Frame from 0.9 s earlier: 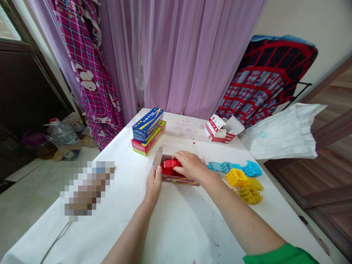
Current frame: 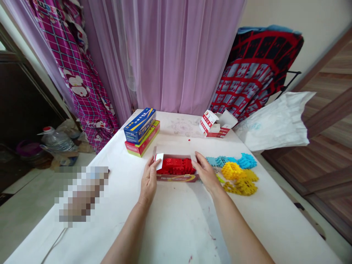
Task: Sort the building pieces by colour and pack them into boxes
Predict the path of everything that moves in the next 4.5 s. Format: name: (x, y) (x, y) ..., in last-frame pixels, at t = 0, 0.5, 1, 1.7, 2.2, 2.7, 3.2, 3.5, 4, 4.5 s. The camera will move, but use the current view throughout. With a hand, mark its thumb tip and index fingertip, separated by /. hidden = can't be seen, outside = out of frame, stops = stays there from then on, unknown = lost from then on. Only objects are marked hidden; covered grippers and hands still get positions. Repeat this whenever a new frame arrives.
red plastic building piece: (176, 163) (176, 163) (173, 161) (183, 169) (182, 168) (181, 170) (179, 172) stops
right hand: (192, 162)/(193, 153) (188, 167)/(193, 151) (173, 166)/(167, 159) (190, 173)/(185, 166) (190, 171)/(185, 167) (188, 174)/(182, 168) (191, 175)/(184, 172) (185, 175)/(185, 172) (184, 179)/(181, 173) (186, 177)/(181, 173)

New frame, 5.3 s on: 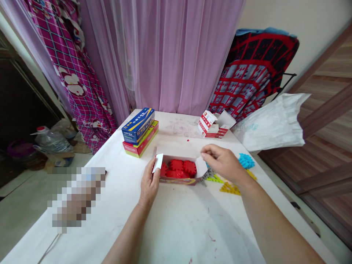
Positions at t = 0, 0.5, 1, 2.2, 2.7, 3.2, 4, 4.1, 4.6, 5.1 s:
long dark red cardboard box: (178, 172) (176, 171) (175, 170) (175, 169) (176, 169) (176, 170) (176, 170) (177, 170) (178, 170) (170, 146)
left hand: (157, 169)/(156, 158) (156, 167)/(155, 158) (159, 169)/(160, 154) (162, 159)/(157, 157) (160, 167)/(158, 154) (164, 171)/(160, 157) (165, 179)/(170, 167) (166, 179)/(171, 168) (170, 184)/(173, 157) (172, 150)/(166, 136)
right hand: (202, 156)/(200, 157) (193, 167)/(193, 157) (190, 170)/(193, 151) (200, 162)/(193, 154) (199, 164)/(192, 158) (194, 168)/(190, 159) (193, 174)/(187, 164) (191, 177)/(187, 164) (201, 177)/(201, 162) (207, 176)/(206, 164)

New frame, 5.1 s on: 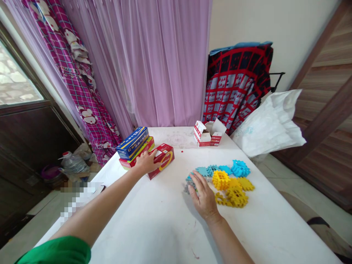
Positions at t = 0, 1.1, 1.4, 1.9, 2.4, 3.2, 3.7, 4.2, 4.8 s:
long dark red cardboard box: (161, 159) (156, 151) stops
white and red box with brown interior: (202, 134) (202, 134) (200, 134) (198, 135) (176, 160) (169, 183) (171, 184) (171, 185) (168, 189)
left hand: (161, 163)/(157, 150) (173, 177)/(173, 168) (171, 174)/(172, 168) (170, 175)/(173, 169) (162, 171)/(162, 164) (168, 179)/(159, 161) (163, 176)/(159, 155) (167, 186)/(164, 186) (158, 185)/(161, 181)
right hand: (191, 186)/(189, 175) (198, 173)/(194, 164) (209, 141)/(208, 136) (201, 137)/(201, 134) (179, 159)/(177, 161) (168, 207)/(166, 208) (176, 211)/(170, 210) (178, 212)/(169, 208) (181, 185)/(179, 172)

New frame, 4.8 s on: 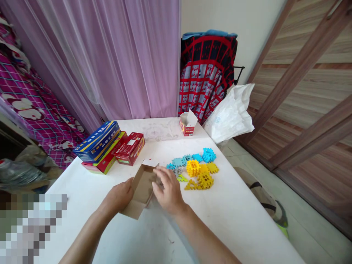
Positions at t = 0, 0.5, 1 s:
left hand: (131, 186)/(136, 181) (134, 182)/(137, 177) (133, 210)/(133, 179)
right hand: (155, 183)/(152, 171) (157, 160)/(155, 158) (158, 162)/(157, 165)

